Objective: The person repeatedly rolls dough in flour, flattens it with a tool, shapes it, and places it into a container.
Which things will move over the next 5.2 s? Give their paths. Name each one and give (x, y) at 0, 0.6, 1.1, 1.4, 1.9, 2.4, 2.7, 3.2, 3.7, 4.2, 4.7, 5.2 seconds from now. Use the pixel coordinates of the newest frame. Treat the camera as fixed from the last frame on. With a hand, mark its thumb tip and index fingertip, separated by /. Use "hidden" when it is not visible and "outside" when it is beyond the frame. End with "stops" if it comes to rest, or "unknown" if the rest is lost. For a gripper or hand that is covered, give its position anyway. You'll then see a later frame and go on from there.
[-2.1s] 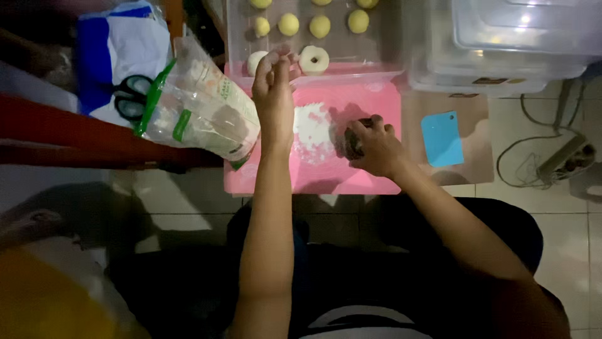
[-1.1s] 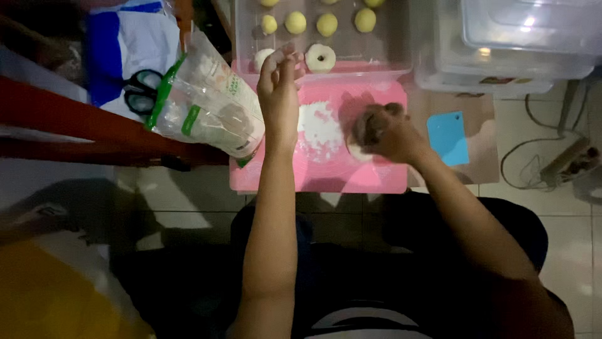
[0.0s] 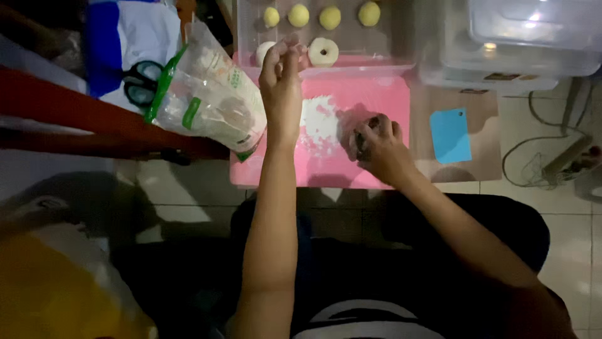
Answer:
clear glass jar: (368, 137) (365, 127) (379, 104) (374, 132) (373, 136) (384, 112) (362, 135) (356, 136) (371, 137) (369, 134) (359, 130) (370, 134)
left hand: (290, 54)/(296, 43) (295, 61)/(303, 63) (291, 56)/(298, 47) (293, 58)/(300, 52) (295, 61)/(303, 48) (298, 59)/(306, 47) (297, 57)/(304, 43) (298, 54)/(307, 45) (298, 54)/(306, 44) (301, 56)/(310, 51) (305, 53)/(314, 51) (308, 56)/(314, 46)
right hand: (358, 164)/(362, 127) (356, 150)/(355, 113) (363, 139)/(362, 101) (365, 157)/(368, 113) (364, 161)/(370, 119) (371, 141)/(376, 92) (358, 163)/(350, 122) (354, 164)/(346, 128) (359, 159)/(366, 120) (359, 156)/(364, 114) (355, 161)/(351, 117) (367, 159)/(366, 120)

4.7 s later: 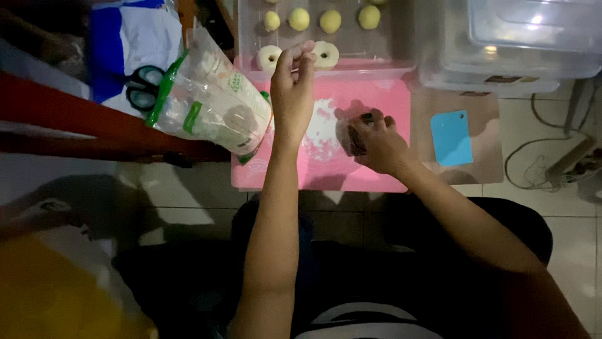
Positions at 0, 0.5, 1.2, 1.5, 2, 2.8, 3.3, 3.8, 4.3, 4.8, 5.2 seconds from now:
clear glass jar: (360, 134) (371, 138) (410, 124) (420, 121) stops
flattened white dough piece: (363, 144) (363, 144) (363, 144) (363, 144) (363, 144) (352, 155) (384, 118) (374, 118) (378, 118) (382, 119) (389, 106)
left hand: (306, 57)/(315, 56) (308, 61)/(315, 51) (313, 63)/(320, 53) (320, 68)/(327, 59) (319, 70)/(329, 60) (334, 79)/(337, 74) (387, 112)/(377, 103) (372, 97)/(367, 95) (375, 113)/(369, 90) (379, 120)/(376, 94) (381, 118)/(380, 106)
right hand: (356, 164)/(352, 120) (368, 162)/(367, 123) (394, 139)/(403, 112) (363, 160)/(372, 140) (382, 142)/(373, 140) (349, 165)/(361, 152) (377, 122)/(381, 108) (372, 121)/(368, 118) (376, 120)/(371, 120) (375, 117)/(374, 119) (384, 109)/(381, 115)

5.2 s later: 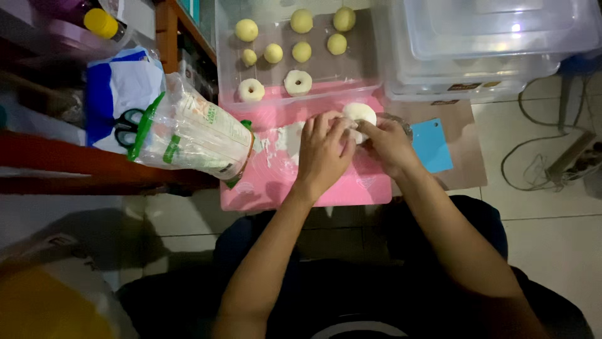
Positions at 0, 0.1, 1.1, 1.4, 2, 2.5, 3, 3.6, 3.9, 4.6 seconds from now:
flattened white dough piece: (358, 121) (357, 118) (335, 121) (340, 123) (335, 126) (337, 127) (341, 128) (360, 124) (357, 122) (346, 82)
left hand: (349, 132)/(347, 122) (353, 135)/(345, 122) (346, 129)/(329, 120) (322, 101)/(321, 110) (327, 100)/(322, 108) (320, 103)/(332, 111) (324, 107)/(334, 108) (342, 115)/(348, 121) (357, 128)/(350, 121) (269, 85)/(260, 89)
right hand: (356, 124)/(357, 129) (348, 119)/(346, 124) (360, 113)/(344, 120) (354, 90)/(330, 113) (363, 87)/(324, 122) (350, 91)/(319, 127) (366, 87)/(324, 111) (354, 119)/(350, 120) (351, 124)/(351, 124) (343, 82)/(343, 80)

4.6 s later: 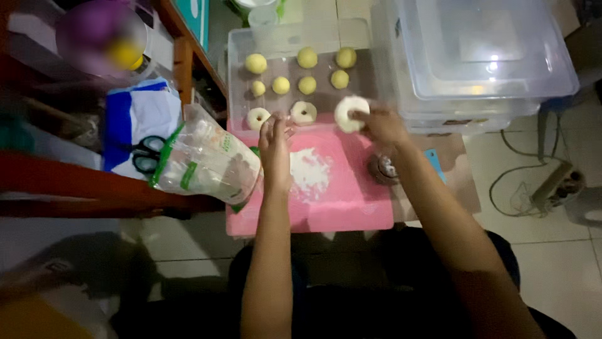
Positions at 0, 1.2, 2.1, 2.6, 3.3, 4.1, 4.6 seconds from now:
pale yellow dough piece: (345, 57) (347, 60) (293, 155) (292, 186) (287, 189) (301, 169) (299, 169)
left hand: (285, 116)/(273, 118) (281, 115)/(276, 111) (259, 111)/(255, 106) (254, 115)/(249, 110) (262, 113)/(258, 107) stops
right hand: (349, 114)/(348, 112) (347, 68)/(349, 66) (291, 165)/(292, 141) (291, 195)/(294, 179) (294, 200)/(284, 187) (301, 183)/(302, 164) (299, 183)/(299, 165)

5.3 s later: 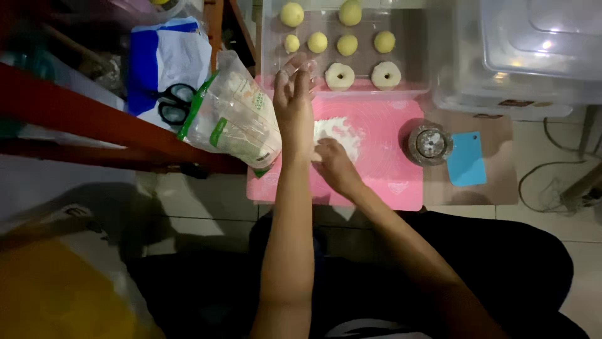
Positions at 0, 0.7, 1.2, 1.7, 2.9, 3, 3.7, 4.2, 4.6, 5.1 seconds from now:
clear glass jar: (429, 144) (429, 144) (426, 143) (402, 146) (391, 152) (388, 147) (388, 166) (418, 137) (390, 156) (414, 124)
pale yellow dough piece: (339, 144) (350, 151) (385, 161) stops
left hand: (303, 71)/(306, 62) (305, 69)/(305, 60) (312, 72)/(313, 64) (317, 70)/(316, 70) (319, 75)/(322, 69) (324, 71)/(325, 66) (322, 73)/(325, 68) (323, 70)/(323, 63) (323, 74)/(328, 70) (322, 72)/(321, 69)
right hand: (319, 159)/(325, 157) (346, 160)/(343, 149) (406, 154)/(408, 139) (380, 163)/(392, 126) (373, 172)/(389, 141) (369, 169)/(381, 137) (371, 183)/(380, 150) (402, 150)/(417, 118) (371, 178)/(384, 144) (399, 139)/(403, 111)

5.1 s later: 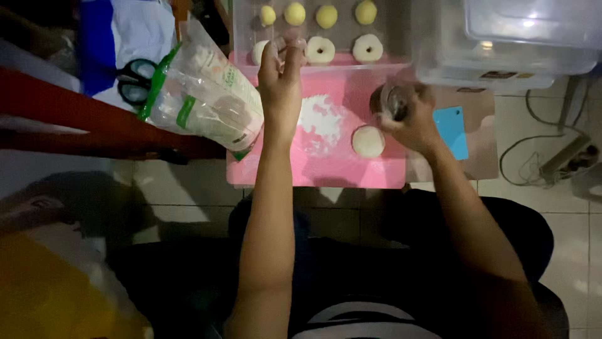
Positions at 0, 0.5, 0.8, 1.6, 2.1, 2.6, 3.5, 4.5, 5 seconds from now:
clear glass jar: (396, 102) (368, 132) (368, 142) (368, 135) (399, 103) (369, 139) (373, 141) (411, 111) (413, 112)
left hand: (296, 47)/(296, 45) (300, 44)/(301, 35) (300, 49)/(303, 46) (301, 49)/(304, 42) (300, 46)/(304, 40) (303, 48)/(304, 40) (299, 47)/(301, 41) (328, 59)/(329, 51) (344, 69)/(339, 59)
right hand: (382, 119)/(385, 89) (357, 156)/(358, 119) (356, 163)/(365, 130) (354, 161)/(359, 124) (382, 117)/(388, 117) (353, 161)/(364, 126) (359, 163)/(370, 132) (386, 130)/(400, 96) (364, 143)/(376, 128)

